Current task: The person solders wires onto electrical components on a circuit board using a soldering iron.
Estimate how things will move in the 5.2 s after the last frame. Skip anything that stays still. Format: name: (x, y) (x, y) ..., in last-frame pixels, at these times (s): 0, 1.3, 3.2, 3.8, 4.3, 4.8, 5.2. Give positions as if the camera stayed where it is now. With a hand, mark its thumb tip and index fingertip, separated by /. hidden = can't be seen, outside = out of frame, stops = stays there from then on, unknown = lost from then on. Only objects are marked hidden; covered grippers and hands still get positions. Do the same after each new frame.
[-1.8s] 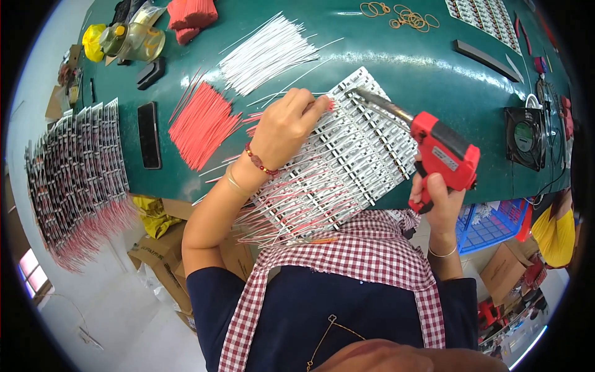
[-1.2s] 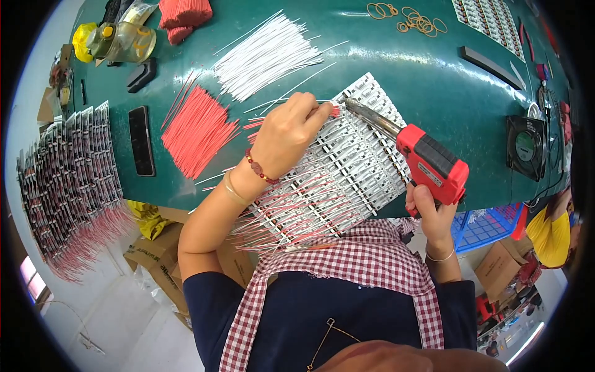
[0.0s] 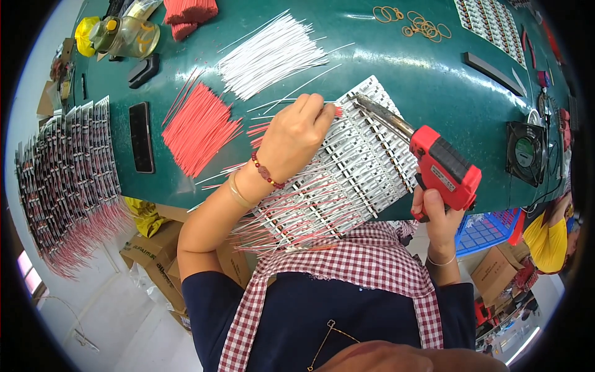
red soldering gun: (439, 166) (425, 180) (439, 190) (440, 192) (445, 193) (434, 194) (437, 197)
small bunch of red and white wires: (262, 131) (269, 143) (277, 155) (277, 158) (273, 155) (280, 162) (281, 163)
left hand: (317, 120)/(332, 107) (326, 128)/(338, 117) (335, 142)/(349, 128) (337, 141)/(349, 128) (338, 139)/(344, 129) (340, 146)/(353, 135) (346, 147)/(346, 141)
right hand: (423, 188)/(421, 171) (412, 201)/(409, 189) (418, 211)/(416, 206) (421, 212)/(419, 197) (434, 215)/(426, 188) (418, 216)/(416, 209) (419, 218)/(416, 207)

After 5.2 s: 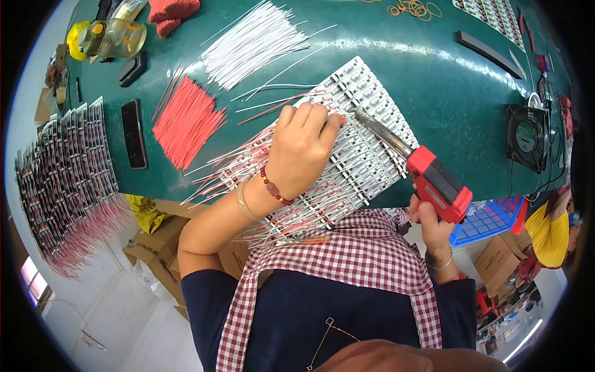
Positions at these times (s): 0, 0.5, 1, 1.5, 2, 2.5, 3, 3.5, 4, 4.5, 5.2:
red soldering gun: (433, 181) (443, 188) (437, 190) (435, 189) (439, 191) (433, 187) (441, 189) (448, 187) (435, 191) (438, 195) (439, 201)
small bunch of red and white wires: (265, 149) (267, 151) (272, 149) (273, 152) (277, 151) (280, 153) (278, 152) (279, 150) (281, 148) (282, 155) hidden
left hand: (332, 129)/(332, 123) (330, 135)/(340, 121) (337, 140)/(342, 127) (338, 141)/(341, 129) (336, 138)/(345, 126) (340, 138)/(347, 126) (336, 139)/(337, 130) (249, 131)/(256, 111) (337, 146)/(349, 133) (342, 147)/(346, 134) (342, 152)/(355, 141)
right hand: (414, 204)/(411, 192) (425, 211)/(420, 195) (418, 212)/(417, 195) (418, 211)/(417, 192) (421, 212)/(419, 194) (415, 208)/(414, 196) (424, 210)/(420, 199) (436, 209)/(430, 181) (424, 212)/(419, 191) (420, 216)/(417, 199) (423, 222)/(423, 198)

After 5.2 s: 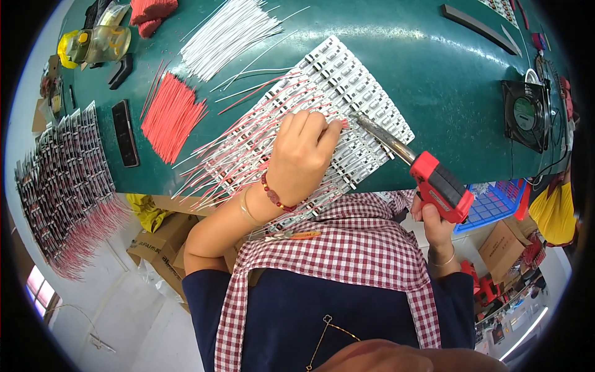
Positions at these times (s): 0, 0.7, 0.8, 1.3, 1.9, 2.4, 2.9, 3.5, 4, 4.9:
red soldering gun: (436, 185) (436, 187) (433, 185) (440, 186) (438, 193) (440, 193) (433, 192) (442, 197) (433, 196) (433, 196)
left hand: (327, 136)/(339, 124) (327, 136)/(338, 126) (328, 136)/(338, 126) (332, 136)/(332, 129) (334, 142)/(345, 131) (336, 140)/(342, 133) (336, 142)/(338, 135) (335, 137)/(342, 131) (338, 145)/(350, 136) (340, 143)/(344, 139)
right hand: (419, 208)/(418, 183) (419, 209)/(415, 189) (418, 206)/(415, 186) (426, 210)/(423, 183) (422, 215)/(420, 191) (424, 217)/(420, 195) (416, 210)/(414, 195) (427, 219)/(426, 189) (418, 216)/(416, 196) (416, 217)/(413, 199)

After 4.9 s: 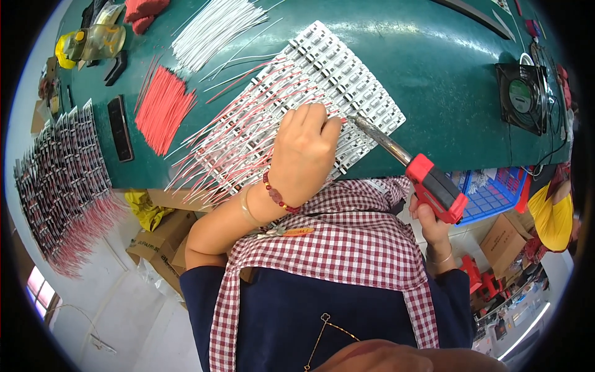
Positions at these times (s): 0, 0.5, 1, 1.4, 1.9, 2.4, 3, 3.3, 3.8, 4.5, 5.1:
red soldering gun: (431, 186) (439, 188) (436, 194) (431, 191) (441, 196) (434, 199) (437, 198) (438, 199) (434, 202) stops
left hand: (331, 131)/(334, 126) (332, 128)/(337, 124) (336, 138)/(348, 131) (336, 135)/(346, 130) (337, 133)/(343, 129) (341, 141)/(351, 135) (341, 139)/(347, 136) (339, 141)/(345, 138) (344, 137)/(343, 143) (344, 132)/(340, 136) (343, 131)/(339, 134)
right hand: (414, 208)/(411, 190) (420, 211)/(417, 188) (423, 216)/(417, 193) (415, 213)/(411, 197) (423, 217)/(417, 196) (418, 219)/(413, 199) (420, 217)/(416, 198) (420, 219)/(417, 197) (421, 222)/(415, 198) (415, 218)/(409, 209) (418, 218)/(411, 206)

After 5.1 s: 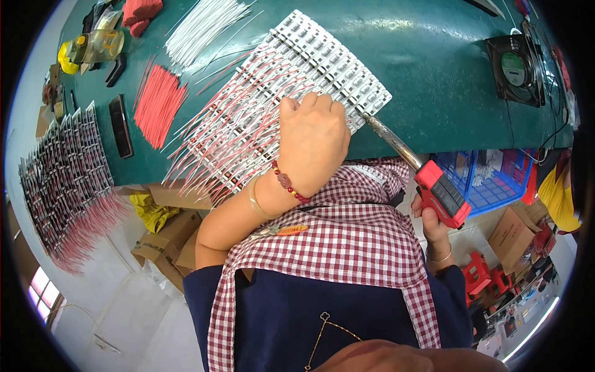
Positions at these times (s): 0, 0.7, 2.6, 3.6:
red soldering gun: (438, 192) (456, 176) (432, 194) (458, 185)
left hand: (339, 120)/(334, 123) (173, 101)/(171, 103) (323, 129)/(322, 127) (326, 129)/(325, 125)
right hand: (422, 210)/(414, 198) (446, 198)/(437, 165) (413, 209)/(409, 202) (450, 207)/(435, 176)

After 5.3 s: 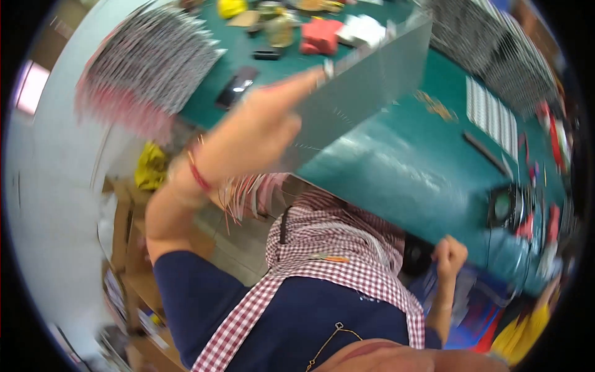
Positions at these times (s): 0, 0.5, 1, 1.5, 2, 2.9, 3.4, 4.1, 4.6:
white circuit board panel with wires: (353, 93) (179, 28) (127, 24) (127, 24) (113, 39) (113, 46) (116, 41) (132, 24) (132, 24)
left hand: (299, 122)/(322, 77) (85, 23)/outside (107, 47)/(116, 30) (123, 44)/(116, 31) (53, 104)/(53, 105) (154, 36)/(132, 25) (142, 45)/(119, 36) (259, 102)/(257, 80) (399, 113)/(415, 98)
right hand: (441, 240)/(440, 255) (452, 215)/(444, 223) (440, 178)/(436, 190) (408, 127)/(408, 133) outside (141, 10)/(147, 14) (144, 8)/(155, 12) (433, 18)/(435, 29) (460, 115)/(472, 119)

